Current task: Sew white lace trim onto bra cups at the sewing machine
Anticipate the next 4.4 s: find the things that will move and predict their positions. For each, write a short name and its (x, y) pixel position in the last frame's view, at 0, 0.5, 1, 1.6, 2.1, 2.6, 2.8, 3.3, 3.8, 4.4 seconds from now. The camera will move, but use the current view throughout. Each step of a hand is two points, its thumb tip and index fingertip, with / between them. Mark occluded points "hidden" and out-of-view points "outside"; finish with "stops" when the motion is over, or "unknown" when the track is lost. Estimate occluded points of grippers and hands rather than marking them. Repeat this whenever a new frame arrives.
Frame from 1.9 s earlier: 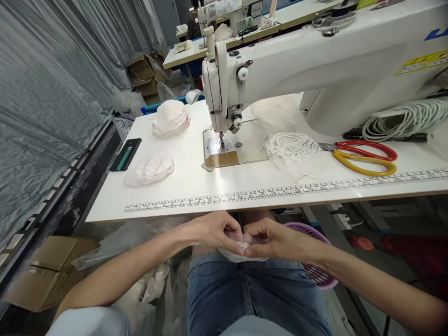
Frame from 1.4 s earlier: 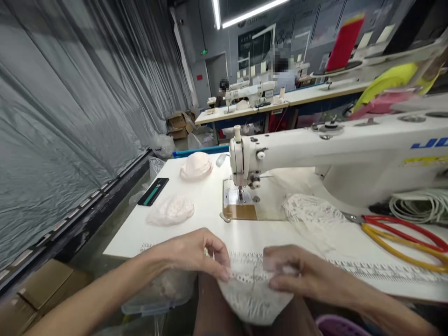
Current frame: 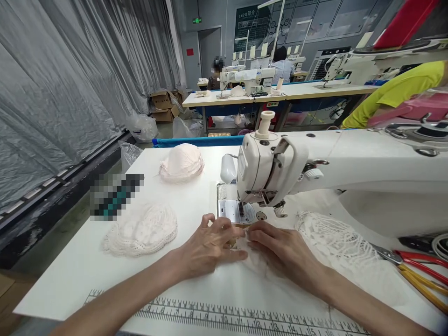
white lace bra cup piece: (252, 254) (252, 251) (252, 250) (249, 232) (252, 222) (249, 217) (249, 216) (250, 218) (250, 215) (245, 215)
left hand: (220, 242)/(247, 256) (217, 242)/(248, 254) (219, 242)/(248, 254) (224, 229)/(251, 237) (228, 214)/(249, 216) (237, 219)/(241, 221) (237, 220)/(239, 224) (236, 220)/(238, 227) (232, 215)/(239, 219) (226, 217)/(242, 211)
right hand: (258, 238)/(251, 241) (247, 222)/(247, 229) (249, 218)/(249, 221) (258, 229)/(251, 220) (263, 211)/(255, 216) (258, 244)/(251, 231) (257, 245)/(250, 231) (256, 249)/(253, 243) (255, 242)/(250, 234) (258, 220)/(255, 224)

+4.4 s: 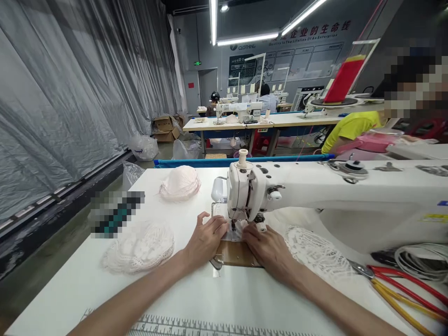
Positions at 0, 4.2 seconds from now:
white lace bra cup piece: (237, 231) outside
left hand: (220, 233)/(233, 228) outside
right hand: (247, 236)/(246, 241) outside

